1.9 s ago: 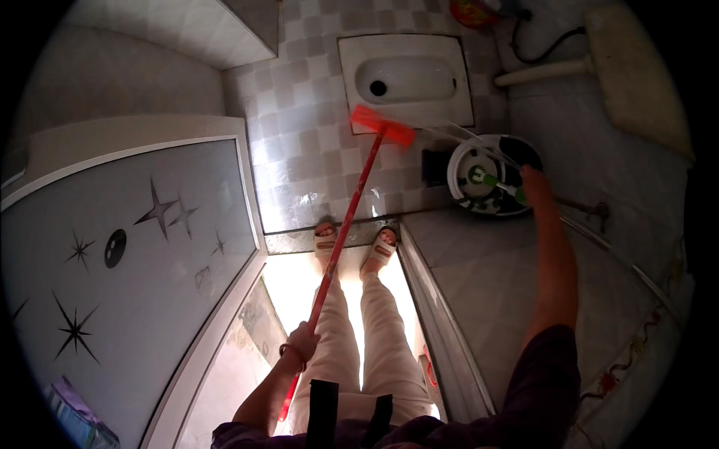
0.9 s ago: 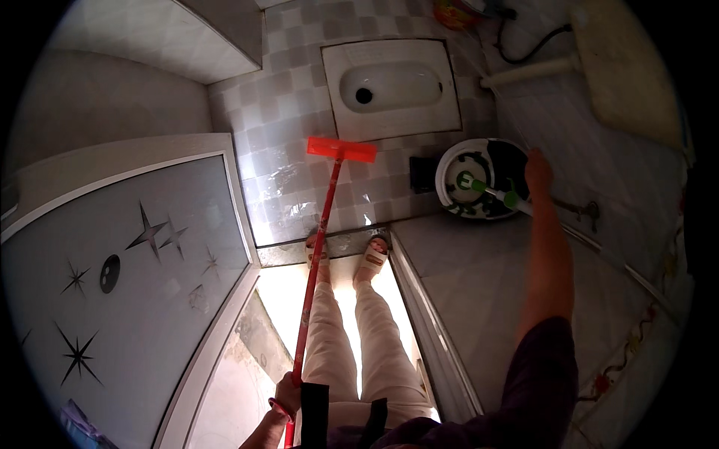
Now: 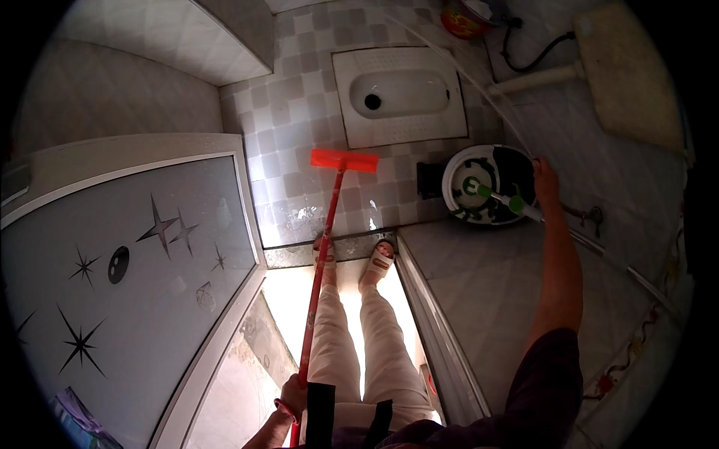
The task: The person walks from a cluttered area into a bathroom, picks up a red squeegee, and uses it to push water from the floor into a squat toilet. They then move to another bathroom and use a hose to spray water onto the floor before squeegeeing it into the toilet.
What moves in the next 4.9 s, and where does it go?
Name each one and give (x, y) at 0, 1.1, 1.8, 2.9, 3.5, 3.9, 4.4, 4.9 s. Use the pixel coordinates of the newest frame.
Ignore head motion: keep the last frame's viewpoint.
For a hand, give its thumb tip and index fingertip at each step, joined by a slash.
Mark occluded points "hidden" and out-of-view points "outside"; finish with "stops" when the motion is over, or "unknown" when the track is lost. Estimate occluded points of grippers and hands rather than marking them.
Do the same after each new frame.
red long-handled squeegee: (322, 256) (257, 245) (272, 167) (322, 217) (340, 243) (329, 240) stops
left hand: (311, 386)/(305, 386) (255, 340)/(249, 337) (275, 223)/(267, 221) (316, 326)/(308, 326) (319, 354)/(311, 353) stops
right hand: (535, 161)/(536, 160) (523, 171)/(524, 169) (528, 165)/(529, 165) (529, 171)/(530, 176) (534, 163)/(535, 169) (536, 154)/(539, 160) stops

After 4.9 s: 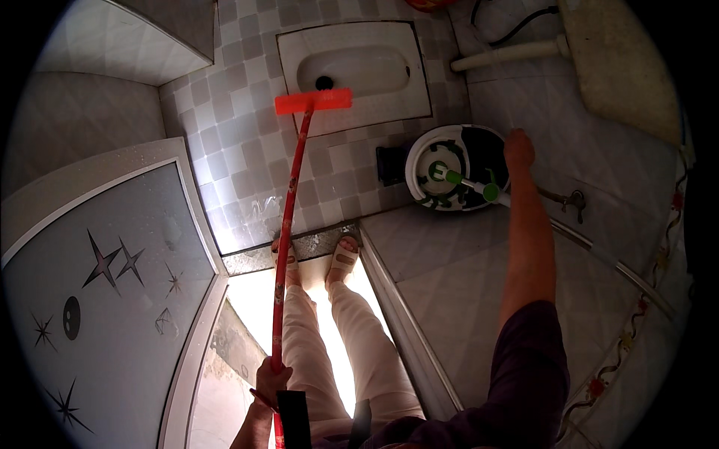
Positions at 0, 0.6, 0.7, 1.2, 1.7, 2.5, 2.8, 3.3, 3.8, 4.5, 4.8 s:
red long-handled squeegee: (284, 241) (282, 242) (281, 242) (280, 238) (278, 235) (278, 234) (274, 229) (259, 163) (313, 106) (266, 198) (237, 216)
left hand: (288, 369)/(281, 370) (290, 369)/(283, 370) (290, 369)/(283, 369) (289, 366)/(282, 366) (290, 364)/(283, 364) (293, 363)/(285, 363) (291, 361)/(283, 362) (277, 250)/(268, 253) (316, 135)/(305, 147) (259, 311)/(253, 316) (254, 326)/(253, 333)
right hand: (511, 133)/(514, 139) (512, 132)/(514, 138) (512, 132)/(514, 138) (512, 134)/(513, 139) (511, 133)/(512, 139) (506, 138)/(507, 139) (507, 135)/(509, 137) (509, 135)/(511, 140) (511, 138)/(513, 146) (506, 147)/(507, 150) (501, 150)/(503, 155)

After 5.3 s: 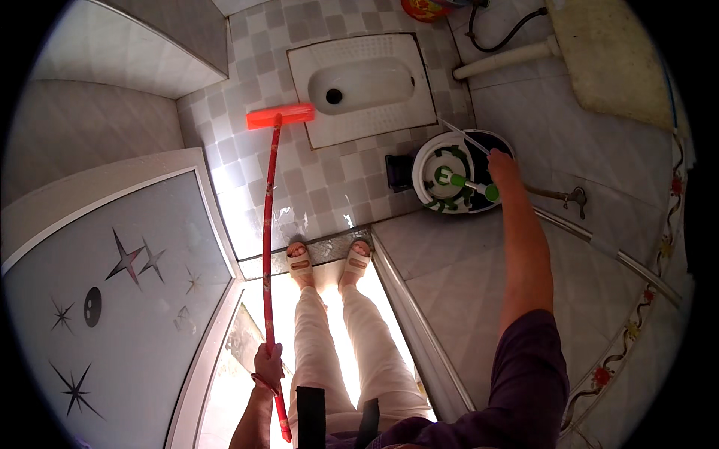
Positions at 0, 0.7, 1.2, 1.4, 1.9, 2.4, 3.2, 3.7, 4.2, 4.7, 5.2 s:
red long-handled squeegee: (267, 247) (270, 244) (266, 219) (266, 213) (283, 204) (285, 182) (350, 173) (364, 215) (353, 289) (353, 312) (315, 298)
left hand: (280, 345)/(278, 352) (282, 344)/(282, 349) (279, 341)/(277, 348) (279, 340)/(277, 346) (292, 328)/(290, 333) (305, 249)/(302, 259) (356, 247)/(344, 242) (358, 282)/(348, 278) (369, 301)/(364, 309) (369, 355)/(366, 357) (331, 287)/(330, 291)
right hand: (491, 156)/(494, 160) (496, 142)/(499, 138) (566, 198)/(579, 203) (564, 194)/(572, 203) (574, 196)/(575, 200) (426, 152)/(425, 151) (346, 326)/(339, 332) (342, 360)/(335, 369) (357, 398)/(351, 401) (363, 412)/(355, 415) (359, 417)/(351, 416)

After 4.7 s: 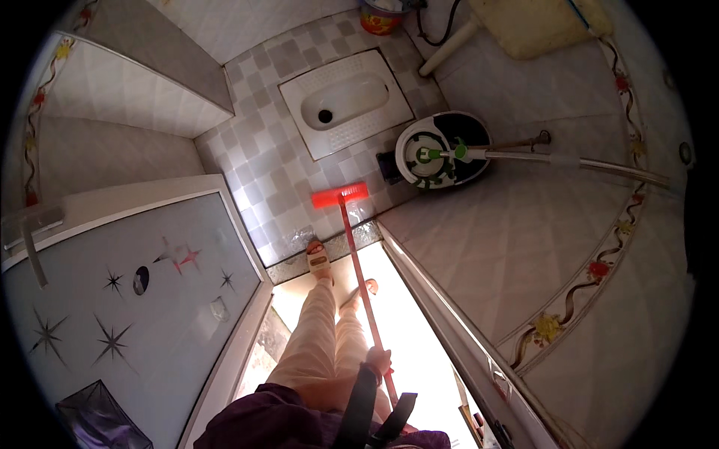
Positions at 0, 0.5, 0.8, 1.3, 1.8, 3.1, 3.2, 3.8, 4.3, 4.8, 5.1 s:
red long-handled squeegee: (361, 281) (326, 275) (324, 233) (318, 268) (339, 290) (415, 438) (413, 439) outside outside outside outside
left hand: (385, 323)/(384, 326) (341, 268)/(341, 272) (343, 264)/(340, 268) (347, 295)/(348, 298) (406, 359)/(394, 348) (397, 349)/(392, 345) (417, 366)/(413, 363) outside/(467, 448) outside outside outside
right hand: (383, 369)/(376, 373) (383, 380)/(376, 380) (358, 341)/(351, 345) (370, 373)/(367, 384) (418, 391)/(427, 387) outside outside outside outside outside outside

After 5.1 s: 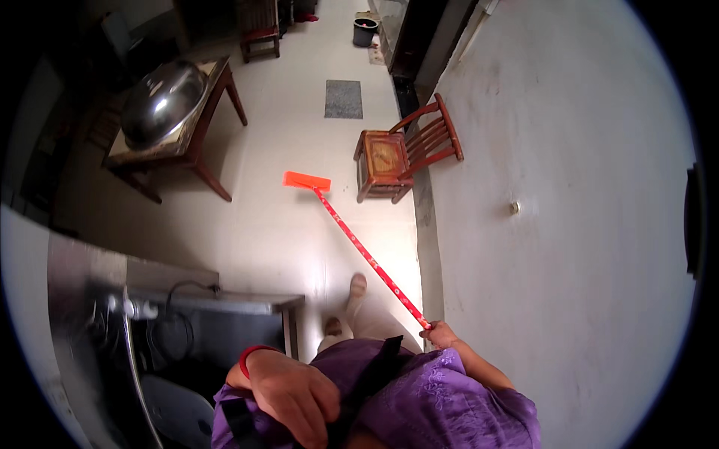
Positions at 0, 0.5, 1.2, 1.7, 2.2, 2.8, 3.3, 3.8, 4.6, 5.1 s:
red long-handled squeegee: (365, 254) (357, 131) (384, 91) (427, 78) (456, 92) (494, 135) (517, 162) (525, 201) (545, 293) (576, 343)
left hand: (292, 429)/(314, 445) (280, 55)/(296, 65) outside outside (410, 36)/(412, 38) (455, 77)/(455, 81) (483, 108)/(481, 109) (545, 173)/(544, 173) (560, 238)/(560, 239) (568, 332)/(564, 332)
right hand: (422, 334)/(427, 335) (400, 186)/(407, 190) (394, 122)/(401, 130) (413, 94)/(415, 101) (430, 95)/(429, 98) (464, 124)/(463, 126) (490, 138)/(487, 141) (505, 169)/(501, 171) (535, 260)/(531, 261) (580, 323)/(578, 320)

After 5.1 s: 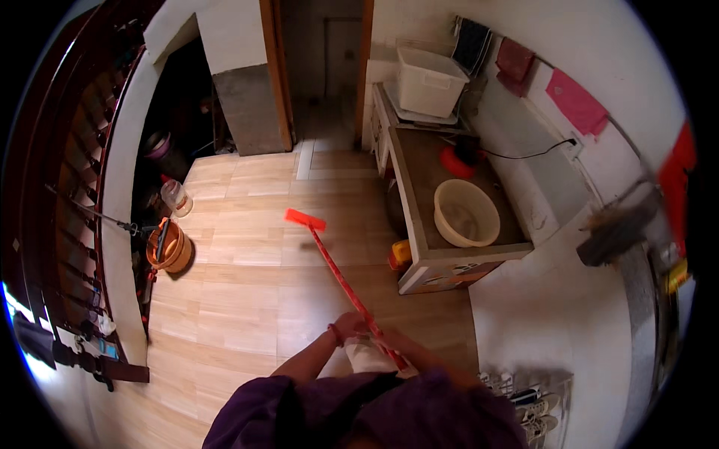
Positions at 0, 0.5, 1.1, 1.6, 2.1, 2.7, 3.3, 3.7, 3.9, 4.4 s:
red long-handled squeegee: (346, 287) (306, 182) (313, 111) (313, 89) (317, 73) (338, 64) (341, 73) stops
left hand: (359, 320)/(360, 321) (316, 191)/(313, 193) (313, 117)/(308, 118) (313, 92)/(311, 93) (319, 75)/(318, 75) (344, 72)/(343, 76) (327, 29)/(327, 27) (326, 23)/(327, 24) stops
right hand: (367, 338)/(377, 347) (337, 197)/(337, 205) (374, 88)/(380, 82) (395, 51)/(405, 46) (372, 74)/(372, 75) (344, 65)/(344, 66) (350, 72)/(350, 74) (351, 69)/(350, 70) stops

